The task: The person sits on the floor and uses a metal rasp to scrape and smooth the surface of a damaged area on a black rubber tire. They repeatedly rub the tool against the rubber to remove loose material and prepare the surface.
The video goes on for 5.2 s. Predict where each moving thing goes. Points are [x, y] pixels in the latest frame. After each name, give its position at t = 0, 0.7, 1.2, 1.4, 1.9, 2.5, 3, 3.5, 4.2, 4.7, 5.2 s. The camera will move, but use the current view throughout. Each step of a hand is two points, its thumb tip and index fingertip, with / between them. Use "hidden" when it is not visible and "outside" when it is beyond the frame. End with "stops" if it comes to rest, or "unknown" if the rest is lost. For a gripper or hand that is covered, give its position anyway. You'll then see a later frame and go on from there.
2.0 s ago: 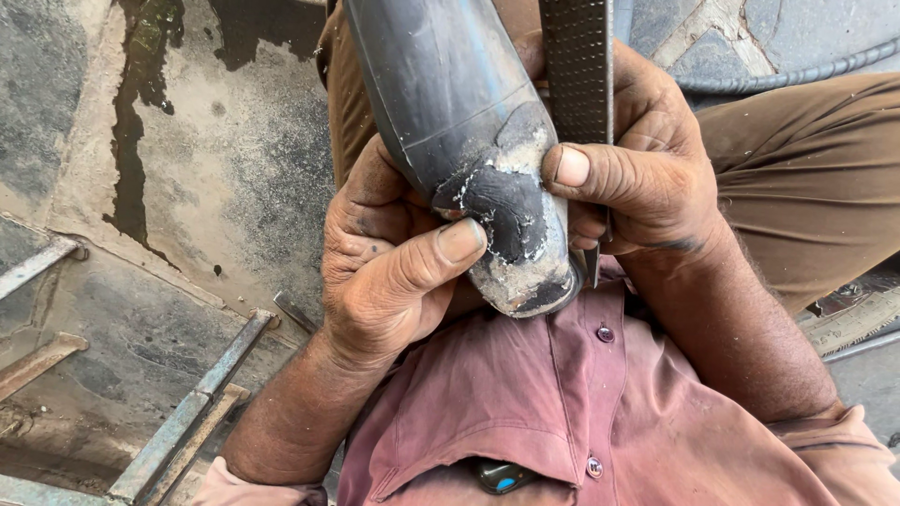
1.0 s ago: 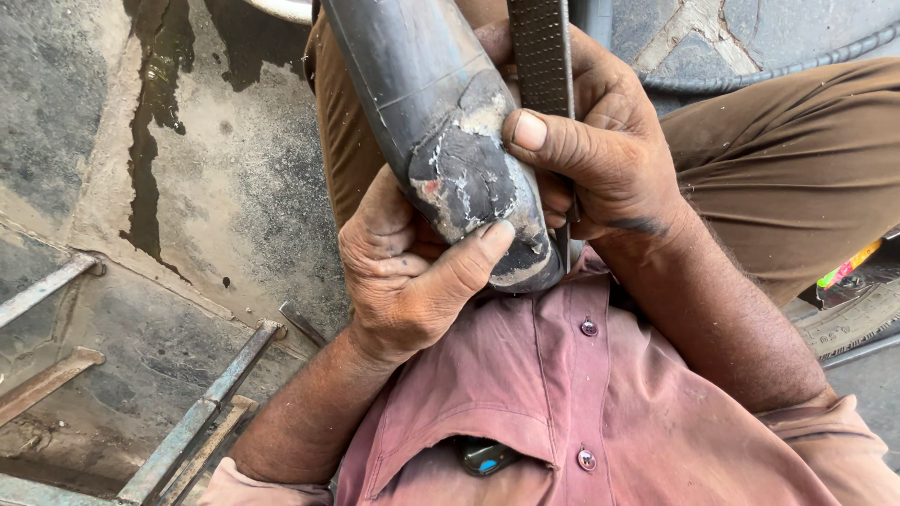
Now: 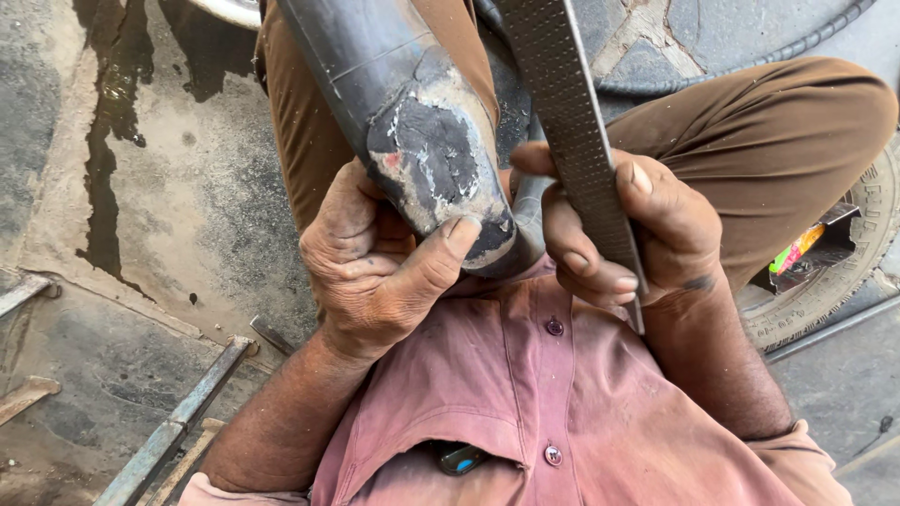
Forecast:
black rubber inner tube: [433, 141] [447, 133] [419, 136] [433, 144] [430, 143] [440, 140] [409, 134] [427, 132] [429, 134] [439, 139] [433, 134]
flat metal rasp: [568, 105] [521, 104] [494, 116] [518, 200] [487, 154] [500, 93] [494, 132] [532, 166] [471, 108] [472, 75] [478, 75]
left hand: [461, 231]/[433, 178] [476, 227]/[463, 180] [471, 222]/[457, 192] [483, 223]/[473, 207] [486, 222]/[476, 215] [473, 229]/[470, 202] [452, 225]/[439, 168] [466, 227]/[460, 179] [476, 221]/[475, 184] [472, 227]/[470, 199] [469, 228]/[467, 194]
right hand: [641, 167]/[532, 154] [580, 266]/[593, 167] [577, 276]/[577, 191] [580, 322]/[579, 240] [562, 291]/[566, 210] [570, 253]/[574, 163] [578, 297]/[580, 203] [605, 318]/[597, 219] [551, 263]/[556, 178] [542, 235]/[547, 146] [554, 242]/[557, 152]

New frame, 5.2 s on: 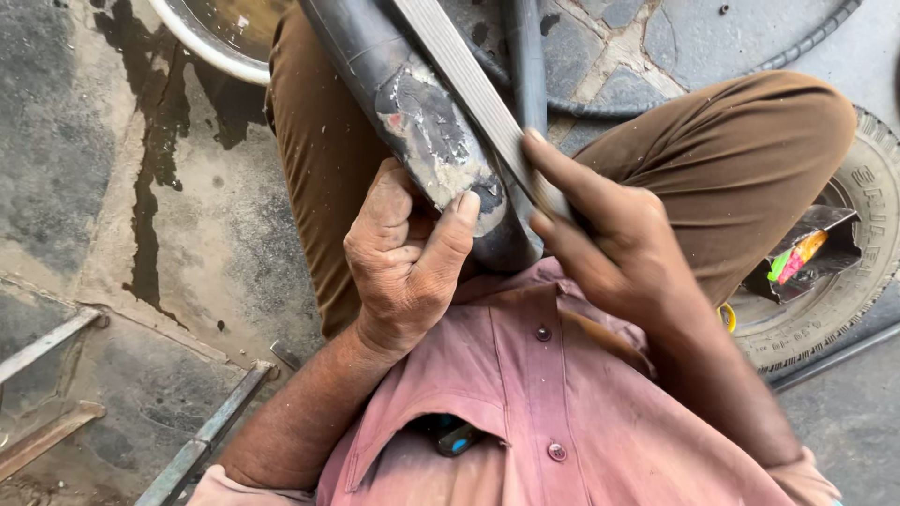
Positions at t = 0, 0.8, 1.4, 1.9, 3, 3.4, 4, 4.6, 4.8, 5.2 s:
black rubber inner tube: [432, 124] [446, 146] [529, 165] [610, 193] [566, 145] [555, 147] [536, 160] [544, 133] [548, 138] [531, 119]
flat metal rasp: [471, 91] [461, 103] outside outside outside outside outside outside outside outside
left hand: [465, 200]/[461, 171] [474, 219]/[450, 155] [528, 247]/[544, 181] [562, 339]/[604, 239] [604, 216]/[546, 90] [585, 174]/[541, 103] [512, 131]/[525, 137] [529, 162]/[523, 101] [542, 173]/[531, 102] [514, 164]/[508, 131]
right hand: [545, 228]/[541, 151] [531, 225]/[530, 147] [598, 137]/[554, 100] [688, 85]/outside [604, 122]/outside [586, 126]/outside [563, 117]/outside [571, 102]/outside [577, 112]/[580, 31] [549, 133]/[559, 68]

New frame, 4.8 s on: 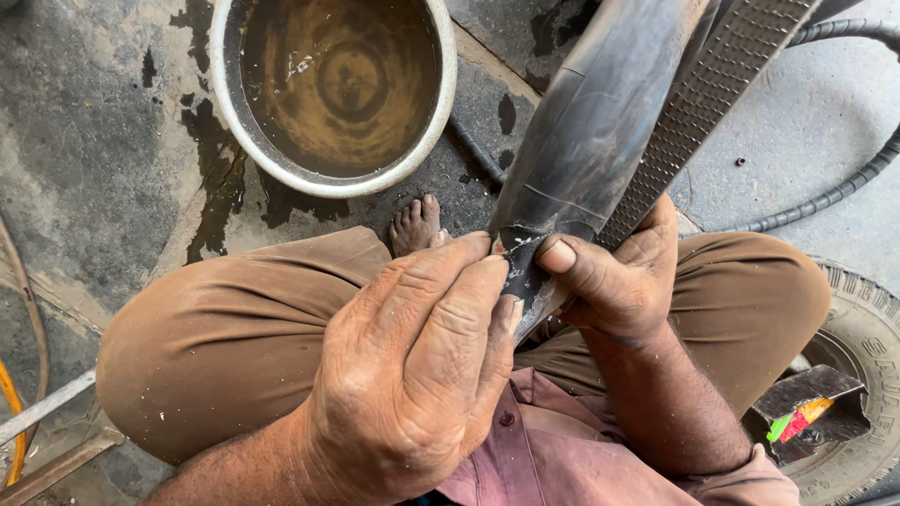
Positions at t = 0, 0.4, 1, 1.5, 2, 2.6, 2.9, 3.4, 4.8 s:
black rubber inner tube: [523, 267] [513, 250] [507, 265] [517, 279] [540, 269] [539, 268] [540, 260] [532, 253] [559, 258]
flat metal rasp: [696, 105] [721, 120] [725, 106] [696, 98] [683, 114] [650, 111] [643, 114] [644, 120] [666, 159]
left hand: [510, 299]/[497, 252] [492, 287]/[486, 265] [464, 273]/[458, 270] [419, 244]/[430, 229] [561, 340]/[497, 248] [552, 308]/[522, 240] [533, 303]/[523, 244] [549, 293]/[503, 224] [543, 316]/[526, 267]
right hand: [553, 246]/[561, 182] [531, 258]/[544, 209] [539, 250]/[553, 192] [558, 238]/[563, 173] [578, 232]/[582, 160] [574, 236]/[571, 149] [585, 239]/[569, 152] [574, 234]/[565, 141] [608, 221]/[592, 167]

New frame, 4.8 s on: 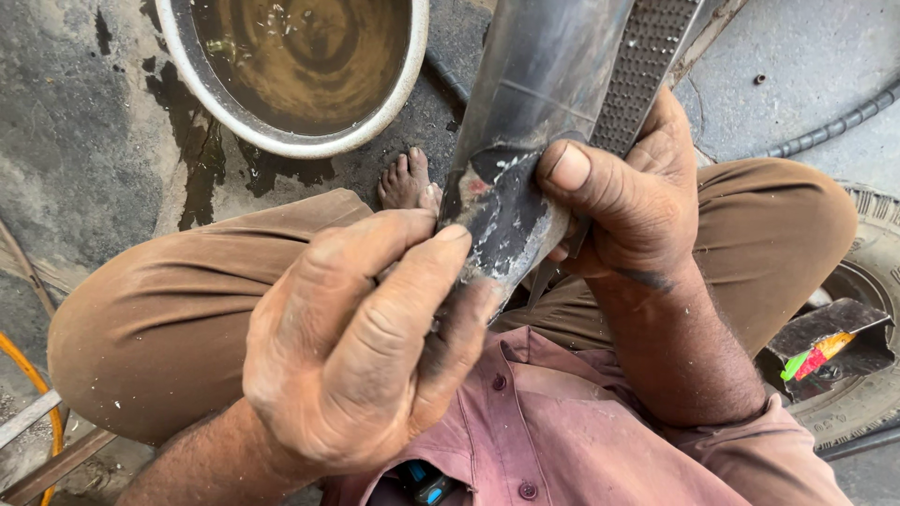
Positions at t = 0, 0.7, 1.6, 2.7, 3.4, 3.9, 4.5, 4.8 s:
black rubber inner tube: [509, 208] [520, 182] [517, 181] [517, 155] [520, 155] [517, 150] [513, 138] [504, 168]
flat metal rasp: [641, 63] [633, 57] [614, 57] [615, 72] [620, 75] [620, 70] [654, 53] [628, 14]
left hand: [494, 280]/[450, 224] [502, 270]/[474, 210] [491, 263]/[466, 240] [510, 281]/[510, 248] [525, 281]/[521, 246] [508, 272]/[491, 262] [472, 224]/[438, 142] [458, 221]/[519, 199]
right hand: [569, 155]/[554, 89] [582, 130]/[560, 69] [578, 137]/[546, 75] [576, 178]/[540, 98] [576, 176]/[540, 101] [572, 171]/[536, 100] [589, 134]/[537, 89] [550, 143]/[497, 79]

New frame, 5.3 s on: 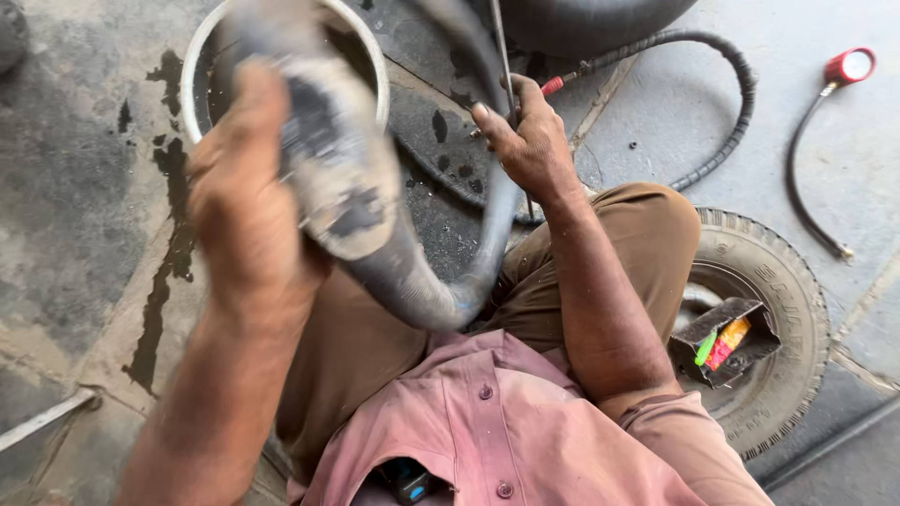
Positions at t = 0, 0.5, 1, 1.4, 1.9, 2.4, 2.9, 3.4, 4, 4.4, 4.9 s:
black rubber inner tube: [321, 126] [360, 156] [343, 162] [349, 163] [342, 163] [335, 162] [347, 154] [352, 156] [345, 157] stops
flat metal rasp: [503, 63] [496, 88] [417, 149] [389, 153] [380, 158] [407, 195] [419, 194] [407, 188] [376, 150] stops
left hand: [254, 93]/[315, 111] [391, 215]/[354, 170] [375, 219]/[354, 197] [378, 215]/[364, 196] [377, 214]/[357, 196] [378, 206]/[356, 189] [387, 206]/[368, 191] [389, 204]/[372, 190] [378, 207]/[363, 184] [378, 203]/[362, 182] [376, 210]/[360, 187]
right hand: [477, 107]/[503, 79] [506, 174]/[497, 117] [460, 238]/[456, 191] [443, 238]/[432, 179] [451, 246]/[438, 189] [479, 274]/[460, 216] [476, 276]/[460, 217] [462, 276]/[447, 216] [439, 240]/[427, 180] stops

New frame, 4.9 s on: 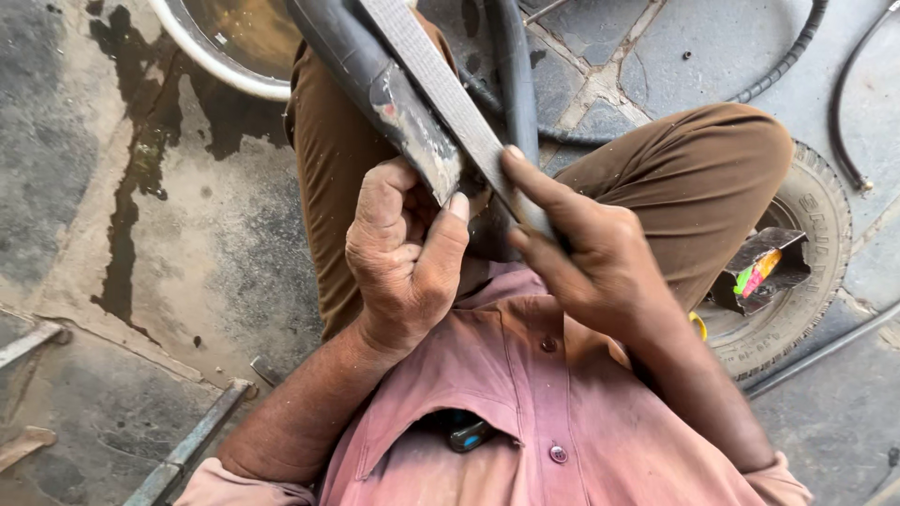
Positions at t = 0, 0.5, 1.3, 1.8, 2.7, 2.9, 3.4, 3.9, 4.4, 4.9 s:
flat metal rasp: [450, 101] [459, 104] [455, 122] [457, 103] [460, 103] [512, 185] [498, 165] [491, 150] [474, 139] [470, 110]
left hand: [456, 204]/[438, 169] [458, 199]/[453, 174] [456, 199]/[453, 158] [450, 198]/[441, 148] [454, 204]/[445, 152] [458, 202]/[444, 143] [452, 203]/[441, 151] [458, 205]/[453, 153] stops
right hand: [524, 242]/[521, 160] [538, 245]/[536, 165] [530, 251]/[527, 172] [529, 238]/[528, 156] [530, 238]/[527, 159] [581, 304]/[570, 222] [570, 294]/[561, 214] [556, 292]/[553, 211] [547, 269]/[542, 188] [535, 242]/[532, 163]

